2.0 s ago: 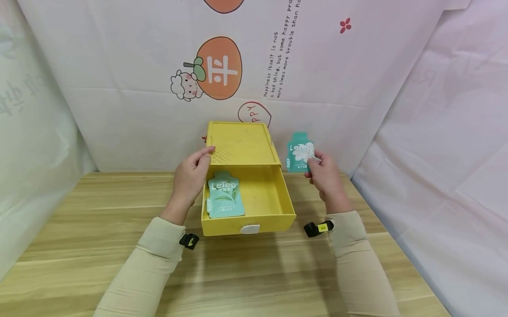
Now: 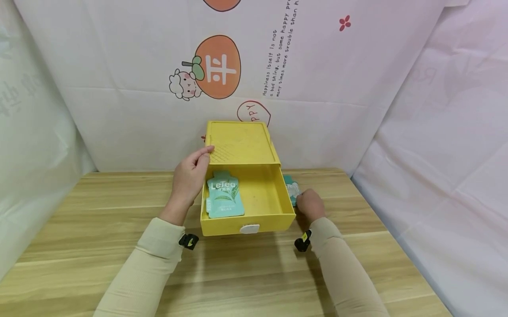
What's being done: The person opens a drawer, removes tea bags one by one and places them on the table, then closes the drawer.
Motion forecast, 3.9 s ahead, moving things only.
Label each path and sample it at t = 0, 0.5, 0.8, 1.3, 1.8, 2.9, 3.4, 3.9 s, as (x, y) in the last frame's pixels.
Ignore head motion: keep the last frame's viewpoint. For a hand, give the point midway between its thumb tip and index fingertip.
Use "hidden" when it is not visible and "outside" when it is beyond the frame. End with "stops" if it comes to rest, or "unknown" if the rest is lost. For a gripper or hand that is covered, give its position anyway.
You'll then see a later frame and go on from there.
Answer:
right hand: (307, 203) (306, 203) (305, 202) (304, 202) (305, 201) (309, 168) (299, 148) (267, 158)

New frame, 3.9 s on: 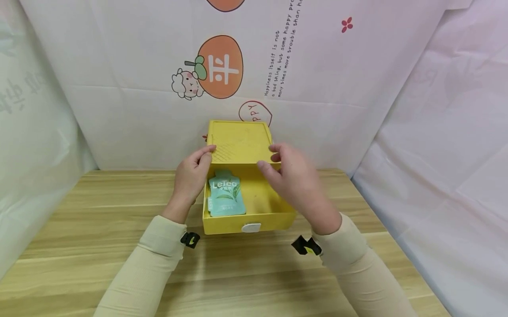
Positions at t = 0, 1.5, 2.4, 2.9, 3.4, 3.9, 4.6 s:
light mint sachet with green leaf: (225, 193) (223, 193) (223, 191) (223, 190) (225, 189) (228, 188) (237, 188)
right hand: (269, 157) (242, 205) (238, 198) (238, 196) (239, 187) (243, 184) (253, 180)

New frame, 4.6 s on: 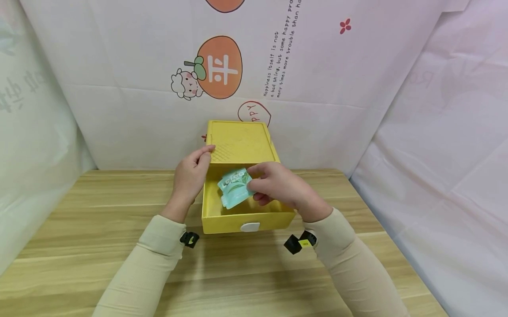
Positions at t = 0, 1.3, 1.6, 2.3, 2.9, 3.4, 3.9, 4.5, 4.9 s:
light mint sachet with green leaf: (236, 188) (249, 189) (249, 189) (258, 171) (274, 152) (291, 146) (298, 151) (302, 162) (305, 170)
right hand: (252, 179) (267, 181) (269, 181) (279, 166) (294, 151) (309, 148) (315, 154) (320, 166) (321, 173)

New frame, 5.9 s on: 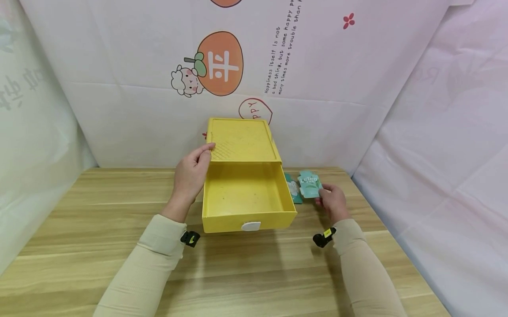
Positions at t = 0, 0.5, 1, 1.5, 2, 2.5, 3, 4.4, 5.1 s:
right hand: (327, 188) (328, 191) (326, 193) (326, 194) (328, 193) (329, 193) (330, 191) (307, 154) (287, 172)

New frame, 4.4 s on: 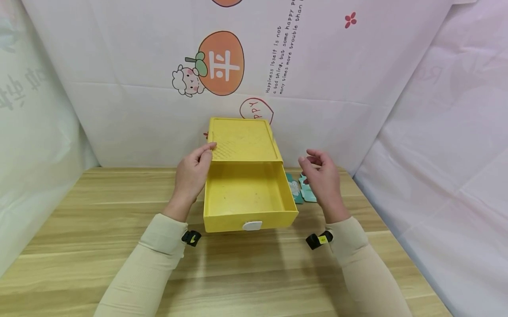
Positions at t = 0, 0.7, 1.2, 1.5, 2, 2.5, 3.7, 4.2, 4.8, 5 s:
yellow drawer with white handle: (249, 201) (249, 201) (249, 201) (249, 201) (249, 201) (249, 201) (249, 196) (249, 191) (246, 181) (246, 178)
right hand: (308, 154) (288, 172) (271, 198) (265, 208) (257, 226) (253, 227) (253, 217) (252, 210) (248, 194) (247, 189)

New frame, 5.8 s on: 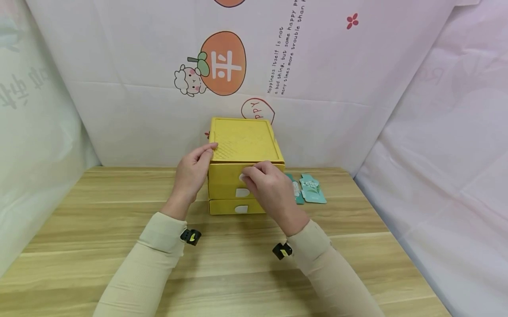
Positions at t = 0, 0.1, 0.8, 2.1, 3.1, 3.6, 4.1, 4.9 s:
yellow drawer with white handle: (241, 192) (241, 192) (241, 192) (242, 191) (242, 191) (242, 194) (243, 199) (244, 205)
right hand: (247, 178) (247, 177) (247, 174) (245, 190) (244, 193) (244, 198) (245, 205) (245, 214)

